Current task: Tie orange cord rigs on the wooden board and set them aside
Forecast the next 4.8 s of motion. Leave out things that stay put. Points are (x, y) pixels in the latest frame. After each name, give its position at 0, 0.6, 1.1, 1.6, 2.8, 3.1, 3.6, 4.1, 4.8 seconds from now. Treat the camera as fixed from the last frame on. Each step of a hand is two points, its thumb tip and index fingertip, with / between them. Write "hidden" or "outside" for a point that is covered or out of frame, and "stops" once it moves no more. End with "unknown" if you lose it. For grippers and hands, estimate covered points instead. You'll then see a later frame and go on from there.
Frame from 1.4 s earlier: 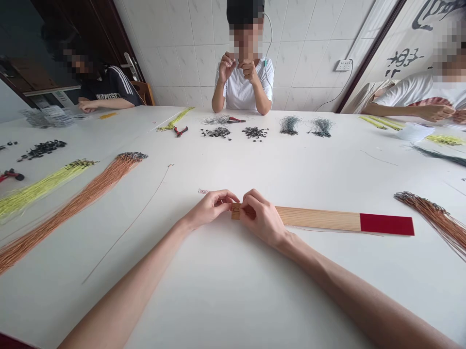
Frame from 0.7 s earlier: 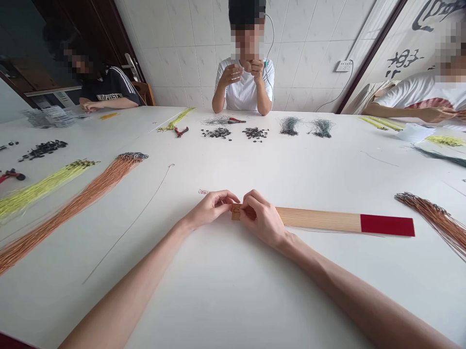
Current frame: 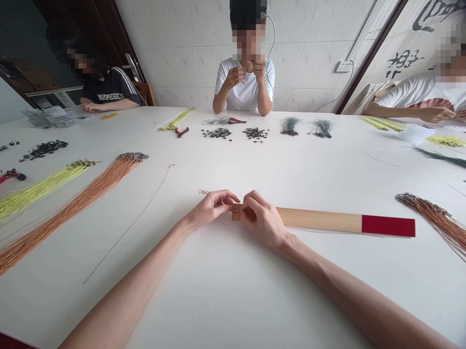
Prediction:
wooden board with red end: (323, 221) (323, 221) (323, 221) (322, 220) (314, 221) stops
orange cord rig: (312, 230) (313, 230) (312, 231) (313, 231) (308, 234) (308, 234) (307, 237) stops

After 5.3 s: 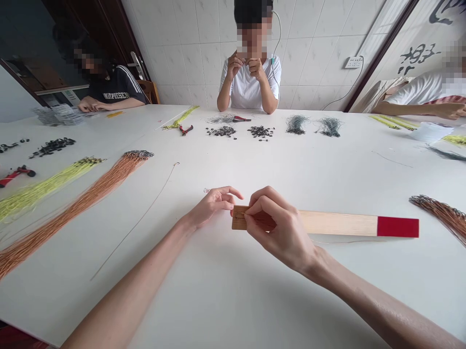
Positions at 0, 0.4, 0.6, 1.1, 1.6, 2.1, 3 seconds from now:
left hand: (235, 205)/(243, 201) (233, 205)/(243, 201) (233, 206)/(243, 202) (232, 207)/(243, 202) (236, 211)/(242, 210) (238, 213)/(244, 210) (245, 207)/(246, 211)
right hand: (253, 216)/(254, 224) (253, 216)/(255, 224) (253, 217)/(255, 225) (251, 217)/(252, 225) (254, 216)/(249, 222) (250, 214)/(244, 223) (252, 208)/(251, 214)

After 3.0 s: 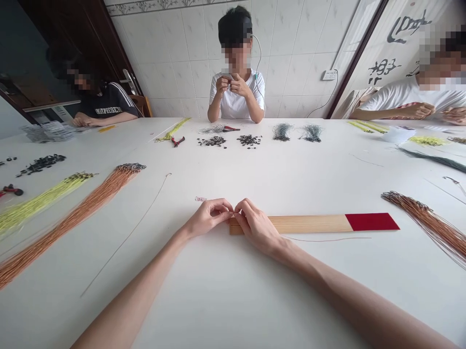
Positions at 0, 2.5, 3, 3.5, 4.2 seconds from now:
wooden board with red end: (313, 224) (310, 223) (310, 223) (310, 223) (299, 219)
orange cord rig: (304, 240) (139, 216) (139, 220) (140, 226) (140, 226)
left hand: (233, 213)/(235, 216) (165, 174)/(162, 177) unknown

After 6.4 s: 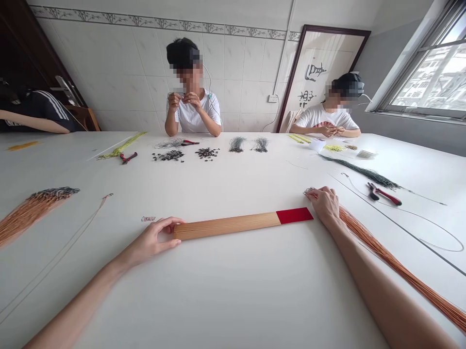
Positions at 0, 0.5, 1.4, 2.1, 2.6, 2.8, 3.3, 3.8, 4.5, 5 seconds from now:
wooden board with red end: (243, 223) (244, 223) (253, 225) (255, 225) stops
orange cord rig: hidden (377, 261) (248, 245) stops
left hand: (179, 240)/(184, 226) (179, 240)/(184, 227) (185, 243)/(191, 231) stops
right hand: (309, 195)/(306, 196) (313, 189)/(311, 192) (193, 229)/(190, 239) (193, 231)/(189, 240) (192, 231)/(190, 241) (192, 232)/(188, 239) (191, 233)/(186, 238) (193, 233)/(193, 241) stops

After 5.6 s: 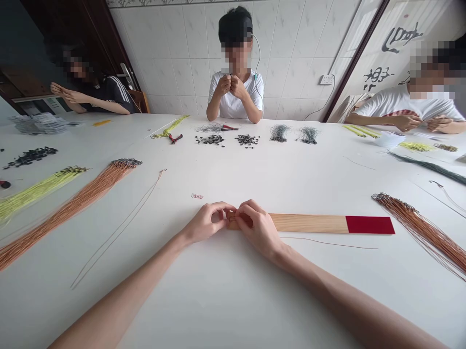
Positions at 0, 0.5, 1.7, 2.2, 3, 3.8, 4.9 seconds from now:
left hand: (230, 220)/(242, 213) (230, 219)/(241, 215) (229, 220)/(242, 214) (228, 220)/(242, 213) (228, 220)/(240, 215) (228, 226)/(232, 219) (228, 226)/(231, 221)

